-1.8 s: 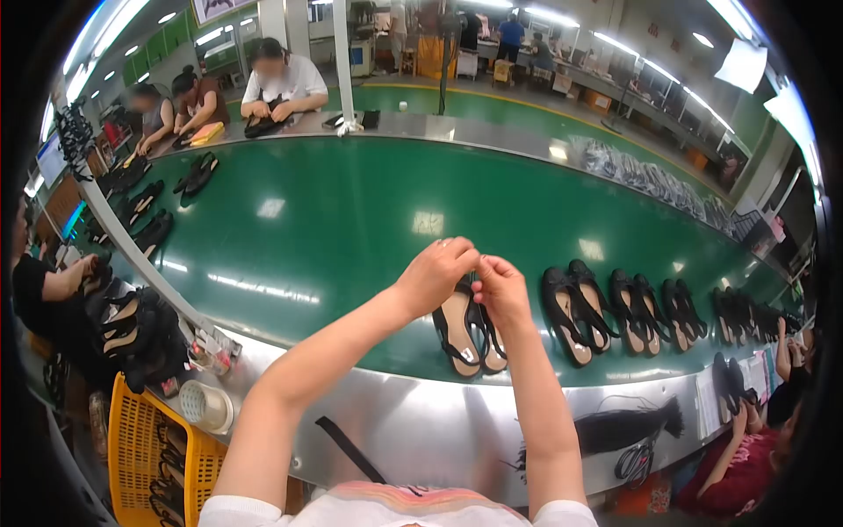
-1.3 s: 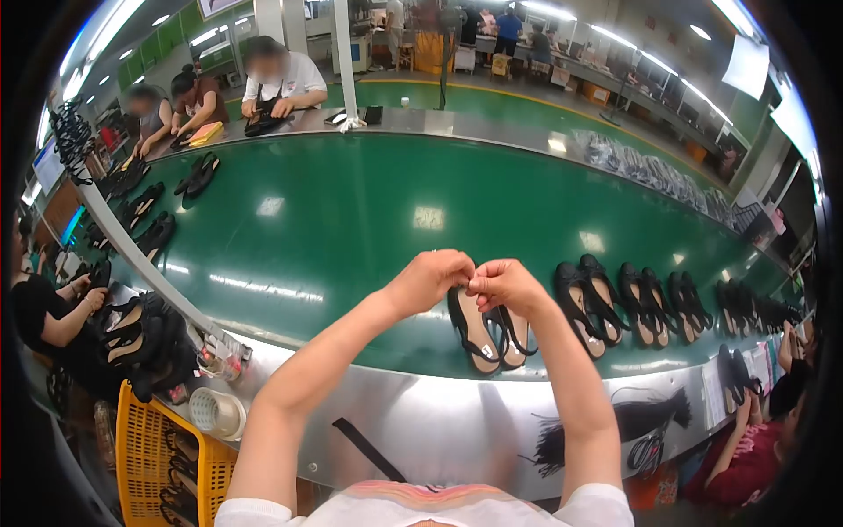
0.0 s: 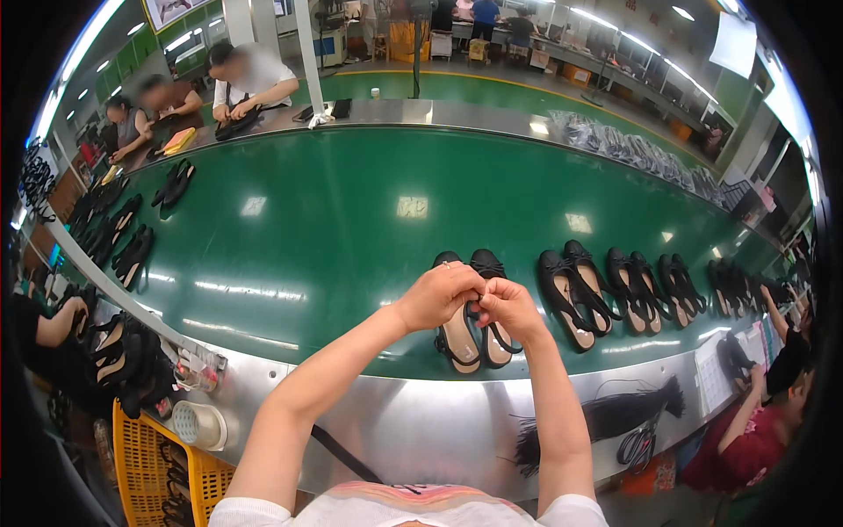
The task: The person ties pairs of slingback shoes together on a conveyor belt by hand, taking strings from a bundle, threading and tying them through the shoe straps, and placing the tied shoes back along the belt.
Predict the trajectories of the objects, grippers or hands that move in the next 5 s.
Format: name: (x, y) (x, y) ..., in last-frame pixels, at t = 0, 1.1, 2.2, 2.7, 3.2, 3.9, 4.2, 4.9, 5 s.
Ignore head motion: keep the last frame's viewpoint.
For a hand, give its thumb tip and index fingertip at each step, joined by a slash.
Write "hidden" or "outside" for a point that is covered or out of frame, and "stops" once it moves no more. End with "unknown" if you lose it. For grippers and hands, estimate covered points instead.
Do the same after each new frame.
pair of black slingback shoes: (474, 312) (478, 309) (477, 303) (477, 303) (481, 300) (480, 302) (483, 305) (508, 301) (530, 297)
left hand: (475, 297)/(480, 292) (474, 319)/(444, 261) (466, 313)/(440, 268) (469, 312)/(442, 268) (470, 314)/(443, 271) (473, 315)/(447, 273) (474, 316)/(447, 272) (410, 325)/(384, 293) (381, 326)/(356, 300)
right hand: (480, 294)/(480, 294) (480, 310)/(514, 273) (478, 292)/(507, 284) (481, 301)/(506, 285) (480, 287)/(503, 275) (486, 300)/(513, 282) (487, 304)/(511, 274) (518, 289)/(523, 281) (534, 284)/(544, 272)

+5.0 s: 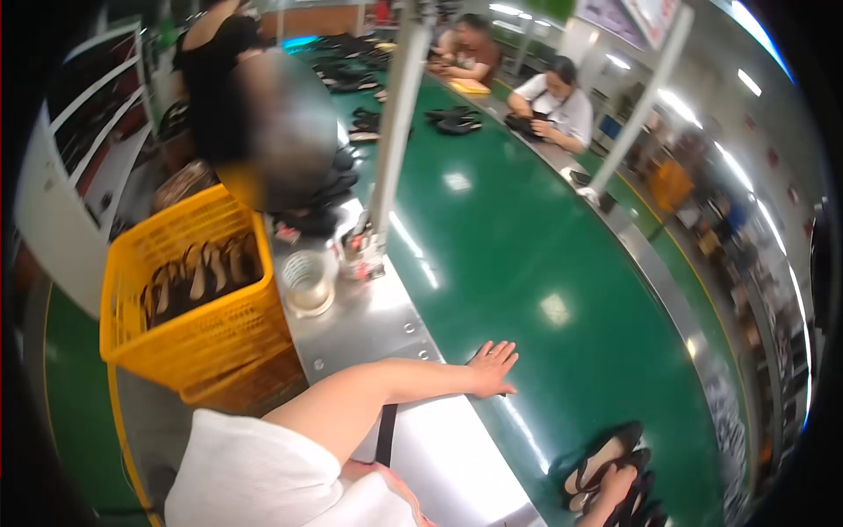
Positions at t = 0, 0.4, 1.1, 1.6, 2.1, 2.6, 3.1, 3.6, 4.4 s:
right hand: (616, 465)/(628, 464) (529, 426)/(556, 425) unknown

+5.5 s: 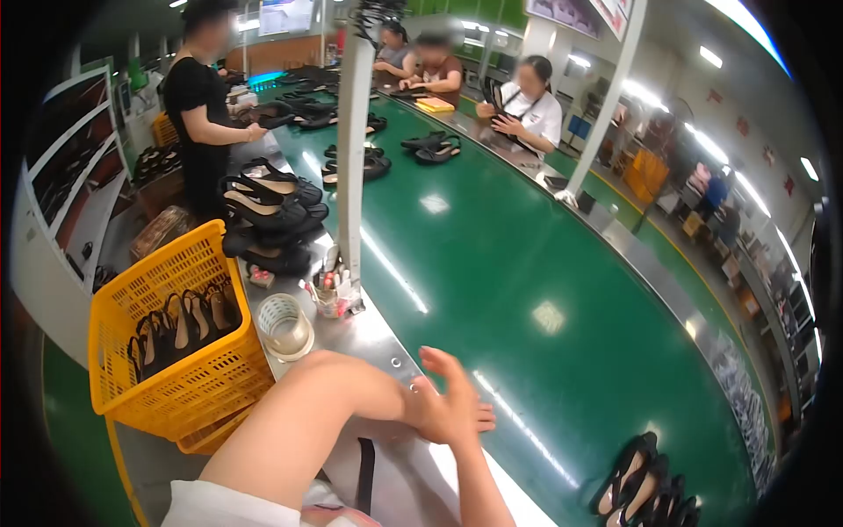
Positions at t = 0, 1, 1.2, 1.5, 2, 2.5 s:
left hand: (475, 433)/(497, 421) (468, 439)/(488, 418) (469, 440)/(489, 424) (471, 441)/(485, 429) (470, 440)/(488, 428) (479, 449)/(503, 439)
right hand: (422, 378)/(425, 362) (384, 423)/(380, 383) (376, 419)/(392, 384) unknown

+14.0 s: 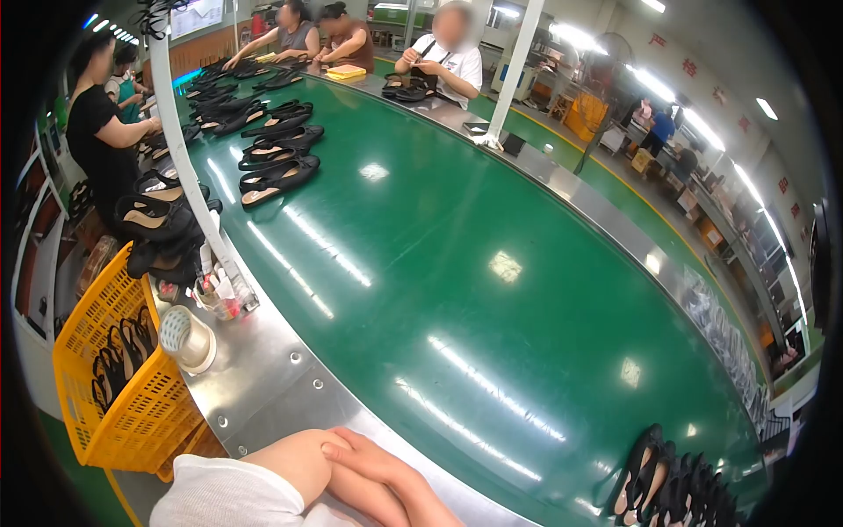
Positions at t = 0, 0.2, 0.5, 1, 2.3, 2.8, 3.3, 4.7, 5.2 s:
pair of black slingback shoes: (278, 179) (278, 179) (278, 179) (278, 179) (278, 179) (278, 179) (278, 179) (392, 261) (495, 395)

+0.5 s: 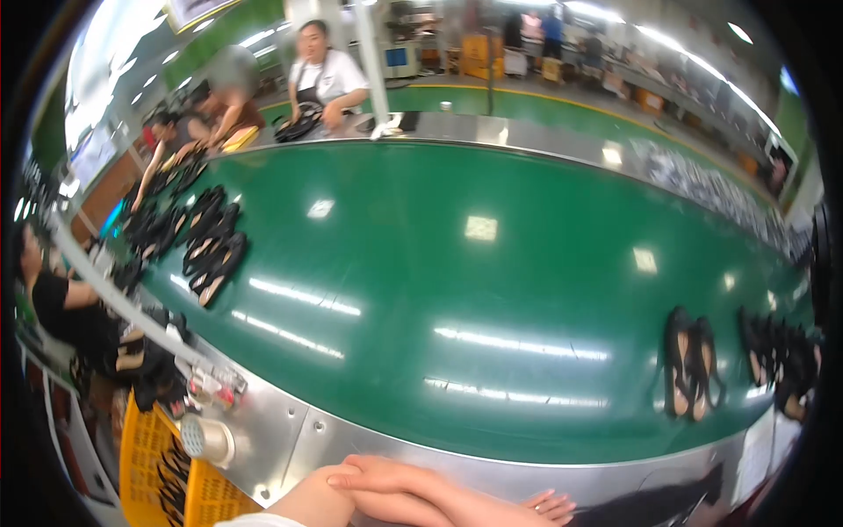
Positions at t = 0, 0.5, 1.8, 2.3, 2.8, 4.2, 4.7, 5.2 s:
pair of black slingback shoes: (217, 267) (217, 267) (217, 267) (217, 267) (217, 267) (334, 288) (471, 365) (448, 376)
right hand: (336, 482)/(343, 469) (340, 463)/(346, 451) unknown

